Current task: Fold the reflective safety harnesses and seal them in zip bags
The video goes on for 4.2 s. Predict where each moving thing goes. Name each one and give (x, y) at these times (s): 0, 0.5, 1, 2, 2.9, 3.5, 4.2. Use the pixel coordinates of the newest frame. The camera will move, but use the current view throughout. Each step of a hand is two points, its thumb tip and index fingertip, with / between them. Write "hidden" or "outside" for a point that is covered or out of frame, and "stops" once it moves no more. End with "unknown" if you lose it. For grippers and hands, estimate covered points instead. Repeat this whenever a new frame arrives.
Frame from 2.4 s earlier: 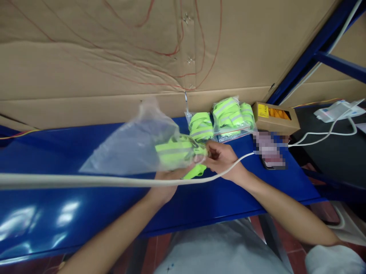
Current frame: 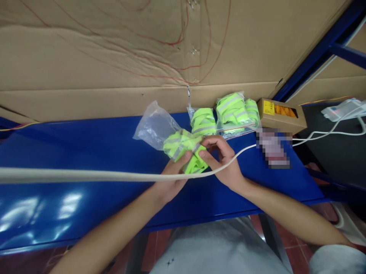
neon yellow reflective harness: (186, 150) (181, 147) (178, 143) (180, 149) (192, 174) (189, 171) (192, 175)
clear zip bag: (166, 135) (170, 137) (174, 138) (180, 149) (191, 169) (188, 166) (191, 170)
left hand: (190, 150)/(196, 143) (190, 155)/(193, 149) (187, 147)/(192, 145) (191, 174)/(187, 144) (187, 146)/(188, 142) (186, 147)/(187, 143) (188, 152)/(187, 147)
right hand: (197, 155)/(201, 147) (198, 156)/(190, 140) (197, 161)/(186, 156) (198, 154)/(194, 156) (204, 143)/(209, 149) (207, 143)/(208, 144) (202, 153)/(204, 152)

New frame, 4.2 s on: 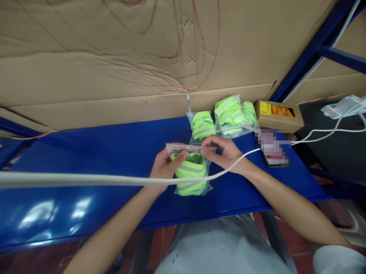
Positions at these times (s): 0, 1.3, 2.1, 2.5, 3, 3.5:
neon yellow reflective harness: (191, 174) (195, 177) (195, 178) (193, 181) (188, 169) (174, 129)
clear zip bag: (190, 169) (195, 173) (194, 175) (193, 179) (188, 166) (171, 128)
left hand: (187, 152)/(186, 148) (178, 150)/(181, 148) (184, 154)/(184, 151) (189, 157)/(192, 159) (170, 144)/(180, 144) (159, 128)/(155, 128)
right hand: (199, 152)/(201, 152) (201, 152)/(203, 155) (200, 156)/(202, 159) (199, 159)/(197, 161) (204, 149)/(198, 148) (211, 141)/(205, 136)

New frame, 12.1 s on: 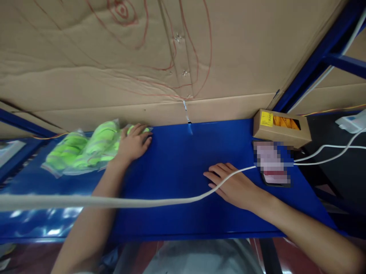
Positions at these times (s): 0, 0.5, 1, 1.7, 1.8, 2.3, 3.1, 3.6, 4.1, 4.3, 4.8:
bagged reflective harness: (103, 140) (99, 147) (124, 145) (171, 141) (177, 143) (189, 148) (173, 157) (173, 154) (179, 158) (182, 160) (184, 154)
left hand: (152, 138)/(154, 135) (101, 147)/(91, 138) unknown
right hand: (211, 182)/(205, 175) (212, 185)/(205, 177) (192, 178)/(191, 154) (198, 159)/(197, 154) (196, 162)/(197, 159) (218, 140)/(218, 142) (193, 163)/(196, 161) (190, 154)/(194, 159) (188, 160)/(196, 166) (189, 156)/(199, 165) (198, 151)/(202, 155)

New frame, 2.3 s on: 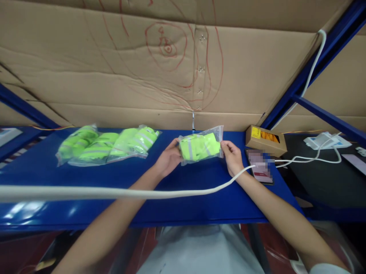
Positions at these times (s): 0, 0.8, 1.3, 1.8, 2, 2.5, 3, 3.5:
bagged reflective harness: (201, 146) (188, 152) (187, 150) (191, 153) (193, 155) (190, 153) (188, 147) (195, 148)
left hand: (181, 153)/(182, 143) (206, 165)/(201, 160) (195, 154)/(194, 156) (185, 146)/(184, 146) (186, 145)/(185, 145) (179, 141)/(178, 139) (173, 137)/(175, 137) (178, 141)/(178, 142)
right hand: (221, 143)/(219, 146) (201, 158)/(202, 159) (197, 153)/(200, 157) (194, 158)/(200, 163) (196, 154)/(203, 163) (201, 153)/(204, 157) (200, 153)/(199, 154) (205, 152)/(207, 155)

